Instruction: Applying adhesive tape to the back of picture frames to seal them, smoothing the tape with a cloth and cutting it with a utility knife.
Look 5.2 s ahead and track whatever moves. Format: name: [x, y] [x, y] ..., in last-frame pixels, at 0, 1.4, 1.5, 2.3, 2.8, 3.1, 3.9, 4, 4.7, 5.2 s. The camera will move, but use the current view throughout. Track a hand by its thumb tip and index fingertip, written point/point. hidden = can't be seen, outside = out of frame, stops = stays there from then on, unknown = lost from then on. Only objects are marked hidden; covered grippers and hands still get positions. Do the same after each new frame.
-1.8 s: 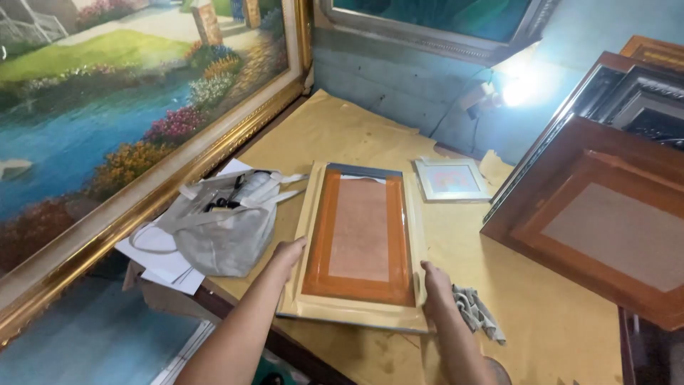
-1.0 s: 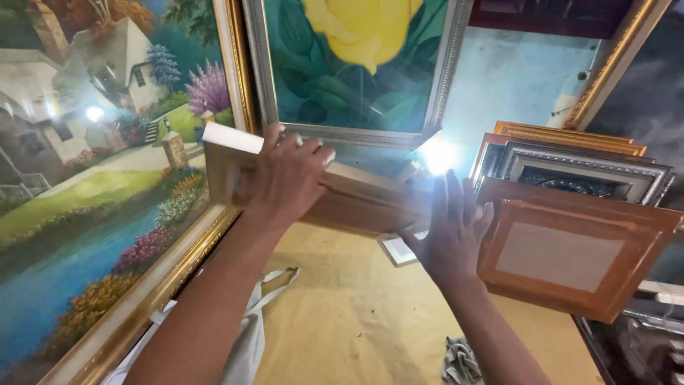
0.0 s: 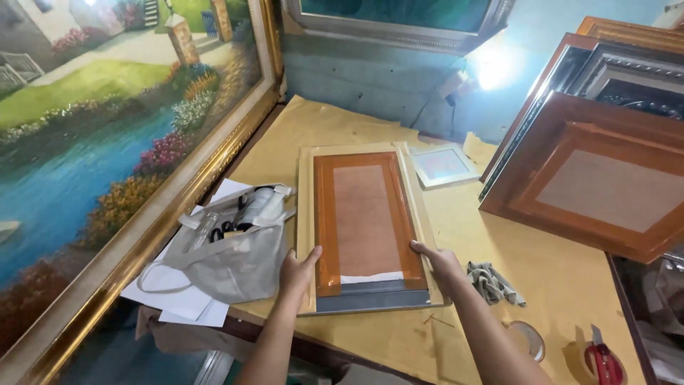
wooden picture frame with orange-taped back: [363, 221] [363, 196] [361, 197] [376, 198] stops
orange-brown tape roll: [524, 342] [524, 342] [524, 342] [524, 342] [525, 337] [519, 327] [355, 265] [311, 257] [320, 253] [327, 252]
left hand: [322, 247]/[294, 251] [332, 271]/[310, 230] [330, 273]/[306, 230] [469, 313]/[475, 278] [511, 358]/[520, 350] [514, 343]/[521, 335] [358, 280]/[364, 256] [316, 274]/[320, 253] [319, 264]/[311, 254] [342, 259]/[326, 242]
right hand: [401, 244]/[413, 257] [404, 274]/[429, 243] [408, 275]/[430, 250] [535, 316]/[547, 309] [575, 356]/[581, 341] [538, 340]/[541, 320] [409, 249]/[407, 253] [428, 236]/[424, 240] [451, 230]/[454, 235] [438, 231]/[444, 220]

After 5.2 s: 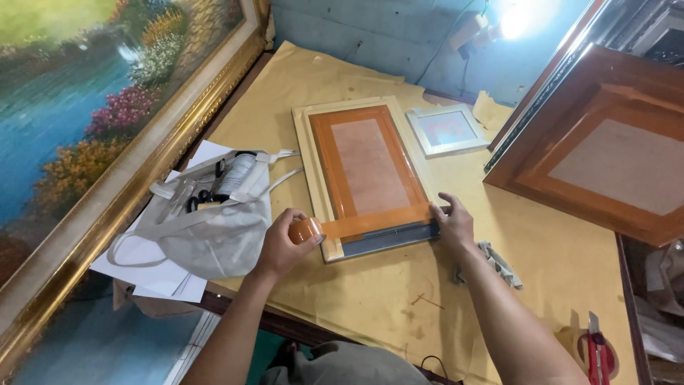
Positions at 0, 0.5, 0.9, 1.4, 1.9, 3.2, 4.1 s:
gray cloth rag: [496, 265] [496, 265] [496, 265] [496, 265] [496, 265] [398, 240] [370, 249]
right hand: [432, 206]/[440, 194] [430, 209]/[440, 197] [429, 208]/[439, 196] [428, 208]/[448, 198] [428, 198]/[444, 204] [376, 239]/[383, 212] [335, 246]/[341, 219]

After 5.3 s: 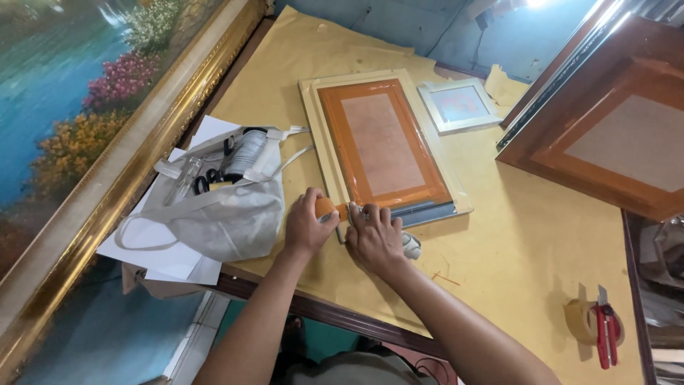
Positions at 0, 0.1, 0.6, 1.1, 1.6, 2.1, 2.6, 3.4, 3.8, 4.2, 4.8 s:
orange-brown tape roll: [323, 209] [323, 208] [324, 211] [325, 215] [323, 214] [329, 213] [326, 211] [326, 212] [323, 218] [331, 226] [317, 244]
gray cloth rag: [395, 237] [393, 233] [471, 218] [498, 262] [498, 276] stops
red utility knife: [605, 328] [605, 328] [605, 328] [605, 328] [611, 317] [519, 248] [370, 227] [366, 234] [381, 264] [417, 275] [417, 275]
left hand: [337, 214]/[322, 199] [337, 215]/[321, 199] [337, 217]/[323, 201] [339, 219]/[323, 202] [332, 216]/[317, 200] [341, 216]/[325, 198] [338, 215]/[323, 199] [338, 219]/[323, 201] [338, 224]/[322, 205] [349, 235]/[331, 212] [340, 253]/[316, 230]
right hand: [351, 229]/[352, 207] [347, 221]/[349, 201] [429, 195]/[442, 180] [459, 240]/[456, 239] [606, 320]/[626, 317] [507, 251]/[511, 258] [373, 235]/[370, 209] [370, 251]/[368, 222] [386, 267]/[391, 262] [368, 230]/[346, 240] [351, 218]/[361, 205]

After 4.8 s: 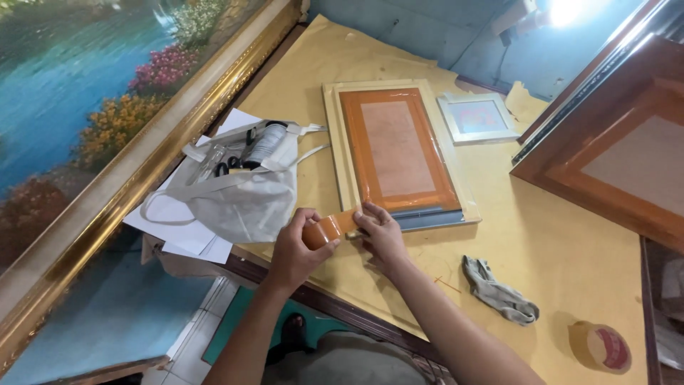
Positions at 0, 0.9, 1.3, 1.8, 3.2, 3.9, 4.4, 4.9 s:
orange-brown tape roll: [318, 232] [368, 205] [381, 210] [385, 212] [339, 219] [344, 218] [353, 215] [355, 215]
gray cloth rag: [498, 292] [498, 292] [498, 292] [498, 292] [498, 292] [498, 292] [510, 291] [480, 237]
left hand: [339, 243]/[319, 220] [383, 220]/[374, 190] [395, 229]/[386, 200] [400, 227]/[393, 206] [352, 237]/[337, 204] [355, 225]/[347, 213] [364, 225]/[356, 206] [364, 223]/[355, 204]
right hand: [354, 213]/[366, 204] [465, 192]/[470, 187] [466, 198]/[467, 196] [461, 206]/[482, 193] [458, 199]/[480, 198] [456, 198]/[480, 198] [460, 253]/[465, 251] [456, 206]/[461, 203]

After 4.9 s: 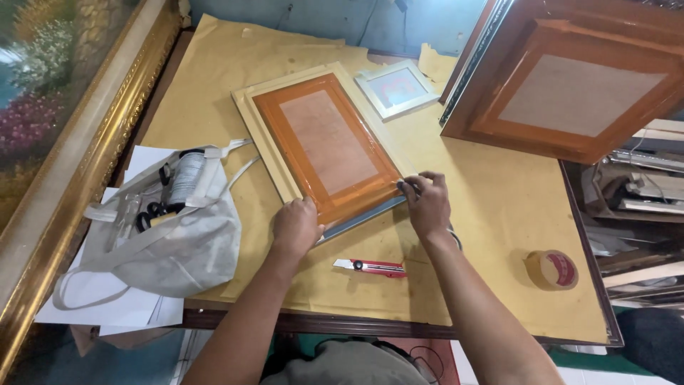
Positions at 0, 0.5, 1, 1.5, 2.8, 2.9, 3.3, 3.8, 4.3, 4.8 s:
gray cloth rag: [433, 212] [415, 245] [422, 256] [423, 258] [449, 239] [429, 240] [409, 237] [459, 235] stops
red utility knife: [371, 267] [371, 267] [371, 267] [371, 267] [371, 267] [371, 267] [371, 267] [371, 267] [343, 227] [324, 230]
right hand: [404, 185]/[407, 180] [356, 225]/[345, 204] [349, 239]/[348, 210] [350, 231]/[347, 210] [380, 222]/[373, 192] [352, 232]/[343, 208] [347, 249]/[322, 232] [382, 252]/[386, 233] [339, 239]/[348, 241] [318, 242]/[331, 255]

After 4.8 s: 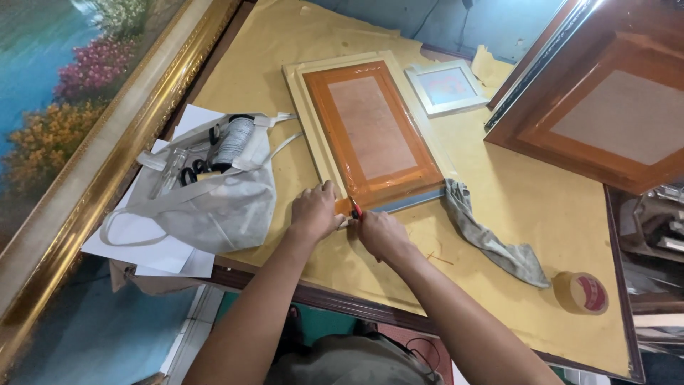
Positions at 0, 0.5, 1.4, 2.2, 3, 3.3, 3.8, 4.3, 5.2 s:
orange-brown tape roll: [333, 209] [334, 209] [420, 240] [537, 269] [530, 255] stops
tan tape roll with red core: [580, 292] [580, 292] [580, 292] [591, 299] [424, 238] [377, 239] [324, 235] [328, 225] [326, 221]
gray cloth rag: [489, 241] [489, 241] [491, 241] [545, 233] stops
red utility knife: [358, 214] [366, 237] [459, 268] stops
left hand: [343, 217]/[330, 200] [341, 219]/[330, 200] [422, 264]/[422, 241] [553, 291]/[567, 270] [445, 256]/[436, 232] [410, 257]/[385, 238] [355, 224]/[330, 219] [353, 216]/[332, 202] [346, 215]/[336, 204]
right hand: [351, 224]/[361, 239] [364, 246]/[376, 259] [496, 266]/[504, 244] [623, 307]/[609, 303] [449, 242]/[449, 227] [419, 217]/[418, 212] [443, 186]/[446, 182] [447, 187]/[447, 187] [447, 188]/[450, 187]

